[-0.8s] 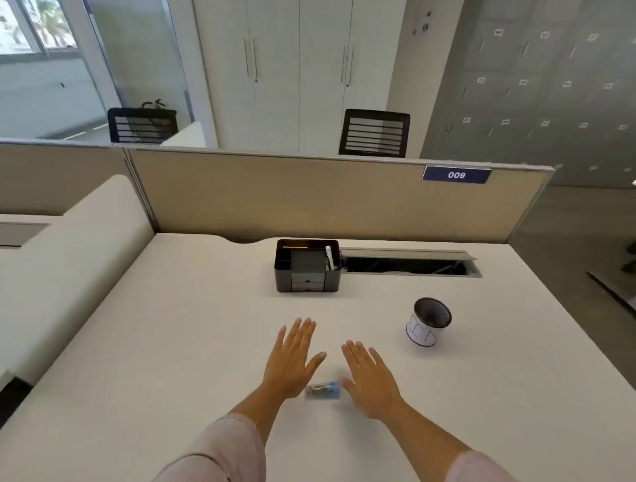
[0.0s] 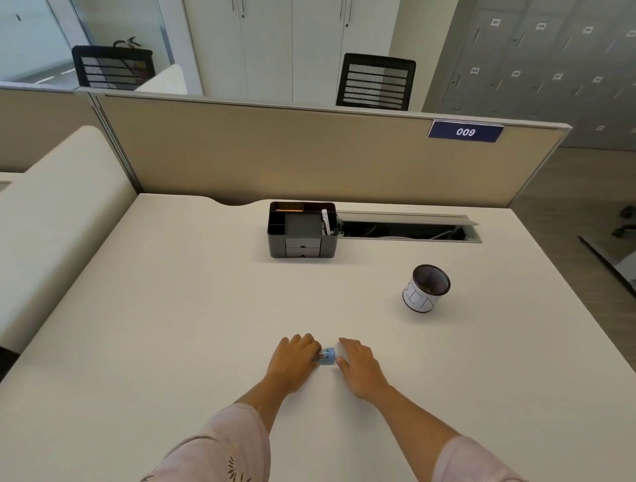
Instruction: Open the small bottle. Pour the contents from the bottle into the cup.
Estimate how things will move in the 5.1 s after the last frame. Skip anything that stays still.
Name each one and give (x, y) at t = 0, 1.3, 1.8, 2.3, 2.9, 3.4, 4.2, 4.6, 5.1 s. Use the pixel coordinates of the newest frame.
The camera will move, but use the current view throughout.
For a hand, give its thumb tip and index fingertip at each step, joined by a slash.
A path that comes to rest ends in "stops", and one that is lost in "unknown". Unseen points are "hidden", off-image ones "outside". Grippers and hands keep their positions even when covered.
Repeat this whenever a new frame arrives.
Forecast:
small clear bottle: (322, 356) (330, 317) (326, 319) (313, 320) (301, 323) (319, 313) (425, 270) (459, 282) (452, 282)
blue bottle cap: (333, 355) hidden hidden (341, 336) (343, 351) (343, 358) stops
left hand: (315, 358)/(316, 347) (322, 297)/(326, 325) (318, 315)/(321, 332) (301, 304)/(316, 334) (301, 318)/(307, 335) (320, 311)/(324, 320) (411, 277)/(411, 267) (426, 298)/(419, 275) (423, 307)/(420, 280)
right hand: (340, 356)/(341, 338) (340, 302)/(346, 327) (348, 294)/(351, 320) (337, 318)/(348, 342) (334, 355)/(341, 347) (344, 329)/(345, 331) (436, 277)/(419, 280) (466, 285)/(470, 286) (456, 288)/(458, 279)

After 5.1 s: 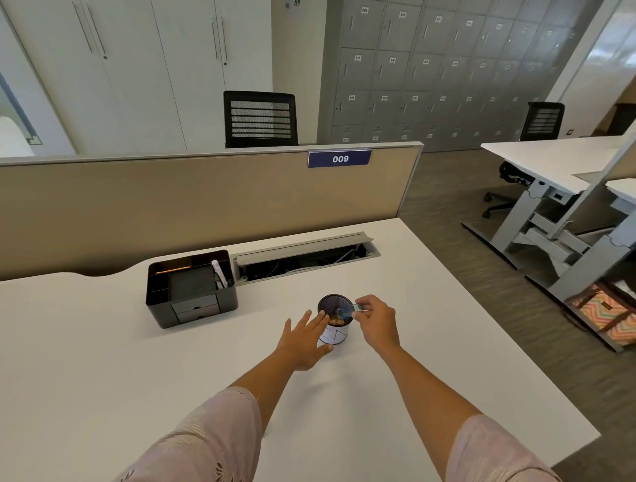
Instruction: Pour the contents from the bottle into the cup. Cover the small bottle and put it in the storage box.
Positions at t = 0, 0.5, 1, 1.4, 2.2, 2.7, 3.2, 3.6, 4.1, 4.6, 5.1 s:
small clear bottle: (352, 309) (350, 310) (335, 314) (293, 376) (259, 405) (239, 396) (227, 396) (231, 388) (222, 384) (220, 388) (215, 378)
blue bottle cap: (259, 429) (259, 429) (259, 429) (259, 429) (228, 405) (222, 397) (210, 400) (213, 392) (206, 385) (204, 388) (199, 377)
left hand: (331, 343)/(325, 313) (331, 346)/(325, 313) (314, 356)/(309, 324) (279, 409)/(270, 382) (227, 398)/(227, 406) (217, 394)/(222, 388) (201, 387)/(208, 401) (207, 382)/(213, 389) (231, 374)/(216, 387) (234, 382)/(210, 395) (228, 375)/(204, 371)
right hand: (357, 314)/(358, 304) (355, 316)/(354, 307) (341, 316)/(344, 306) (301, 378)/(300, 365) (272, 402)/(271, 394) (250, 396)/(252, 389) (239, 401)/(234, 389) (240, 393)/(229, 379) (235, 391)/(231, 377) (235, 393)/(229, 378) (226, 386)/(224, 371)

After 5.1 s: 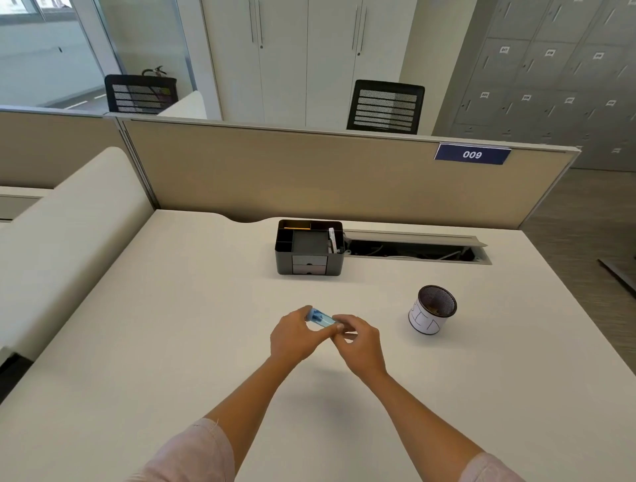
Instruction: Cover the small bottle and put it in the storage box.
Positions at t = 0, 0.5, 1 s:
small clear bottle: (326, 320) (329, 273) (316, 243)
blue bottle cap: (313, 315) (315, 270) (303, 243)
left hand: (339, 320)/(317, 313) (314, 307)/(298, 282) (300, 297)/(288, 274)
right hand: (333, 329)/(333, 318) (336, 277)/(339, 266) (323, 241)/(322, 236)

